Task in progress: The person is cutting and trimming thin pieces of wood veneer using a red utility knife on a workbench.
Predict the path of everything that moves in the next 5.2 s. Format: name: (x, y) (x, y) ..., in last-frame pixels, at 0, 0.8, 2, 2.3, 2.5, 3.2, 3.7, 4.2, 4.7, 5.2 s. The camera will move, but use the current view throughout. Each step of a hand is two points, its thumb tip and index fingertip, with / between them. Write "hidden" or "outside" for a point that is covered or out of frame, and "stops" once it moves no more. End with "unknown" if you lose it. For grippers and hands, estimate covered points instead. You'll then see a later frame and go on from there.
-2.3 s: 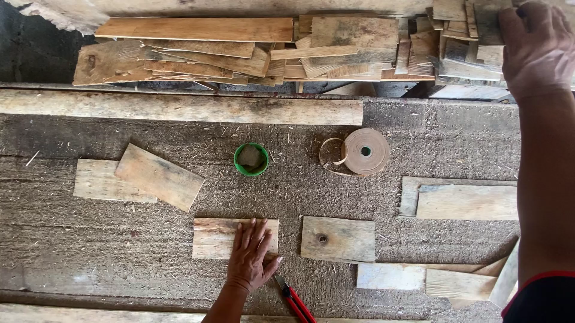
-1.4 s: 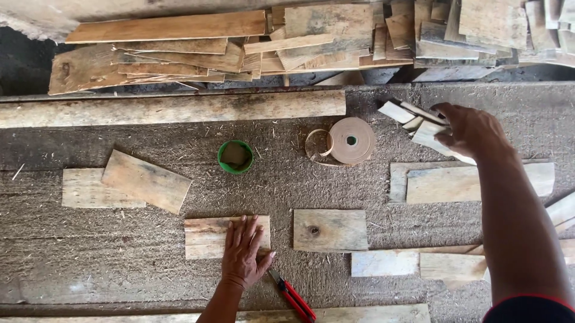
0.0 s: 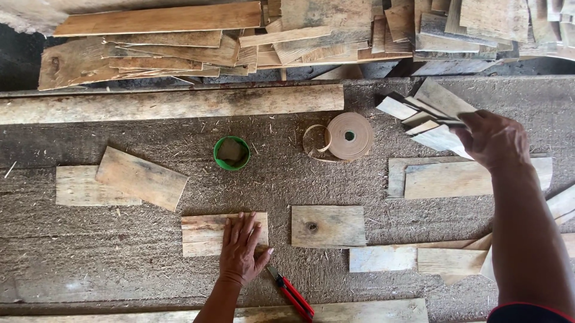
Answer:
right hand: (447, 134)/(460, 127) (432, 147)/(485, 86) (409, 122)/(428, 89) (419, 121)/(448, 110) (434, 134)/(452, 119) (465, 124)/(464, 117) (481, 137)/(461, 119) (484, 113)/(456, 100) (480, 107)/(459, 101) (419, 130)/(441, 102)

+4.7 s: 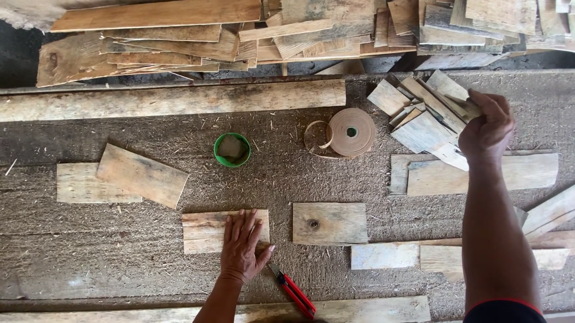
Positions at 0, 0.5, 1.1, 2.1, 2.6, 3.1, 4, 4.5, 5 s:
bunch of veneer offcuts: (425, 117) (422, 115) (419, 114) (326, 45) (296, 11) (306, 9) (306, 9) hidden hidden
pale grey veneer rectangle: (454, 92) (454, 92) (454, 92) (454, 92) (454, 92) (454, 92) (396, 58) hidden hidden
left hand: (273, 246)/(260, 215) (274, 245)/(261, 216) (272, 244)/(260, 216) (274, 244)/(261, 216) (276, 246)/(262, 218) (276, 246)/(263, 217) (278, 246)/(265, 217) (285, 244)/(271, 216) (286, 244)/(270, 213)
right hand: (486, 106)/(465, 99) (423, 128)/(446, 100) (428, 132)/(443, 117) (369, 51)/(368, 31) (292, 49)/outside (348, 67)/(352, 53) (394, 77)/(375, 47) (315, 30)/(314, 10) (357, 223)/(363, 210)

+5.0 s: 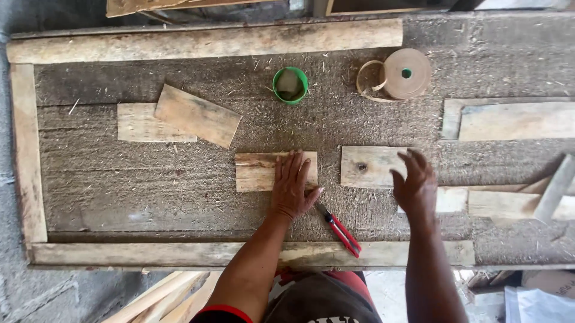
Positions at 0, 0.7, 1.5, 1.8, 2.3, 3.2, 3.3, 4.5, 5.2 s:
thin stack of veneer with dark brown streak: (276, 171) (276, 171) (271, 168) (265, 177) (260, 179) (282, 148) stops
left hand: (321, 186)/(307, 156) (234, 182)/(218, 175) (244, 175)/(226, 160) (241, 177)/(239, 175) (242, 177)/(240, 176) (267, 172)/(264, 165) (266, 171)/(264, 165) (265, 169)/(262, 165) (265, 168)/(261, 160)
right hand: (392, 166)/(399, 152) (313, 180)/(313, 172) (298, 165)/(296, 149) (298, 172)/(302, 168) (285, 177)/(292, 179) (293, 168)/(297, 172) (295, 167)/(302, 167) (295, 189)/(304, 170) (290, 190)/(299, 169)

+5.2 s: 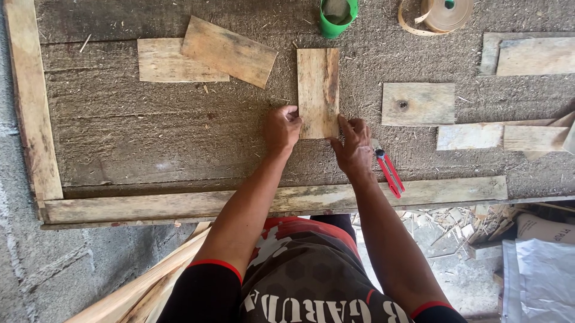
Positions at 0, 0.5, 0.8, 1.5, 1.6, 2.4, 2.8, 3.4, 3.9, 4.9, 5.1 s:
red utility knife: (388, 169) (388, 169) (388, 169) (388, 169) (388, 169) (397, 159) (394, 158) (358, 131) (356, 130) (352, 131) (361, 128)
left hand: (299, 119)/(295, 111) (299, 119)/(294, 105) (299, 119)/(295, 106) (306, 94)/(320, 78) (306, 99)/(329, 85) (322, 105)/(322, 90) (313, 76)/(319, 67) (320, 92)/(321, 45) (319, 92)/(320, 45) (321, 89)/(324, 65) (327, 87)/(330, 74)
right hand: (328, 140)/(339, 117) (327, 141)/(338, 116) (328, 140)/(338, 116) (328, 141)/(338, 117) (328, 141)/(339, 117) (380, 168)/(393, 157) (379, 166)/(392, 162) (337, 134)/(343, 135) (336, 135)/(344, 137) (335, 138)/(344, 142) (339, 136)/(346, 139)

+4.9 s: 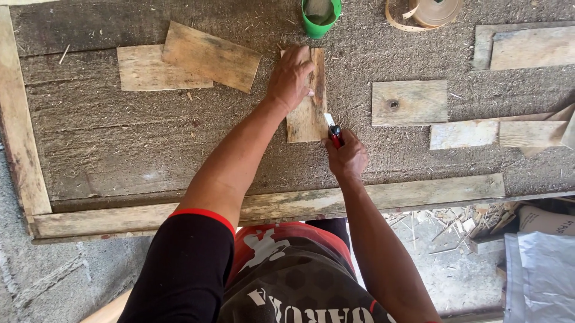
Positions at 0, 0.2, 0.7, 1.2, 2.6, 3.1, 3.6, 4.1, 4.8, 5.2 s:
red utility knife: (337, 138) (344, 136) (343, 128) (333, 125) (333, 134) (333, 147) (342, 114) (333, 114) (340, 159) (335, 107)
left hand: (309, 89)/(311, 65) (315, 87)/(317, 74) (326, 130)/(318, 83) (320, 104)/(319, 81) (323, 122)/(318, 75) (320, 122)/(319, 71) (325, 122)/(321, 79) stops
right hand: (325, 139)/(335, 143) (329, 138)/(337, 140) (344, 132)/(348, 120) (339, 127)/(336, 117) (338, 138)/(335, 129) (341, 159)/(337, 143) (347, 120)/(343, 109) (340, 118)/(335, 110) (348, 159)/(341, 151) (340, 111)/(338, 102)

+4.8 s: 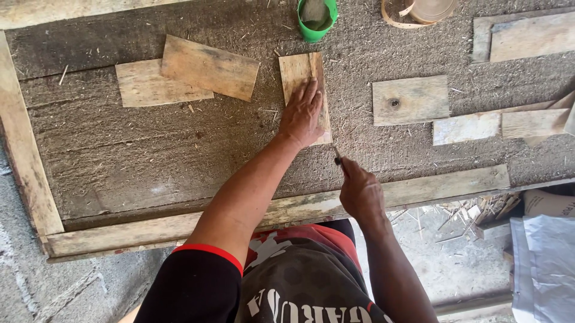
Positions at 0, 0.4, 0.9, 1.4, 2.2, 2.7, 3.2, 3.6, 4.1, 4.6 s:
thin stack of veneer with dark brown streak: (305, 100) (306, 98) (306, 96) (306, 98) (307, 95) (307, 95) (311, 92) (310, 93) (310, 91) (321, 125)
red utility knife: (342, 167) (334, 115) (335, 138) (369, 140) (410, 80) (351, 91) (353, 89) (354, 88) (371, 87) (403, 85)
left hand: (323, 129)/(319, 87) (327, 129)/(319, 87) (329, 127)/(320, 83) (325, 130)/(318, 85) (320, 124)/(302, 83) (295, 122)/(271, 108) (297, 130)/(282, 129) (304, 126)/(289, 128) (299, 127)/(294, 128) (284, 130)/(283, 124)
right hand: (350, 166)/(343, 158) (340, 118)/(338, 109) (343, 146)/(338, 135) (365, 153)/(360, 135) (381, 101)/(385, 95) (330, 117)/(339, 110) (330, 116)/(339, 109) (334, 117)/(339, 110) (345, 108)/(351, 104) (356, 116)/(360, 87)

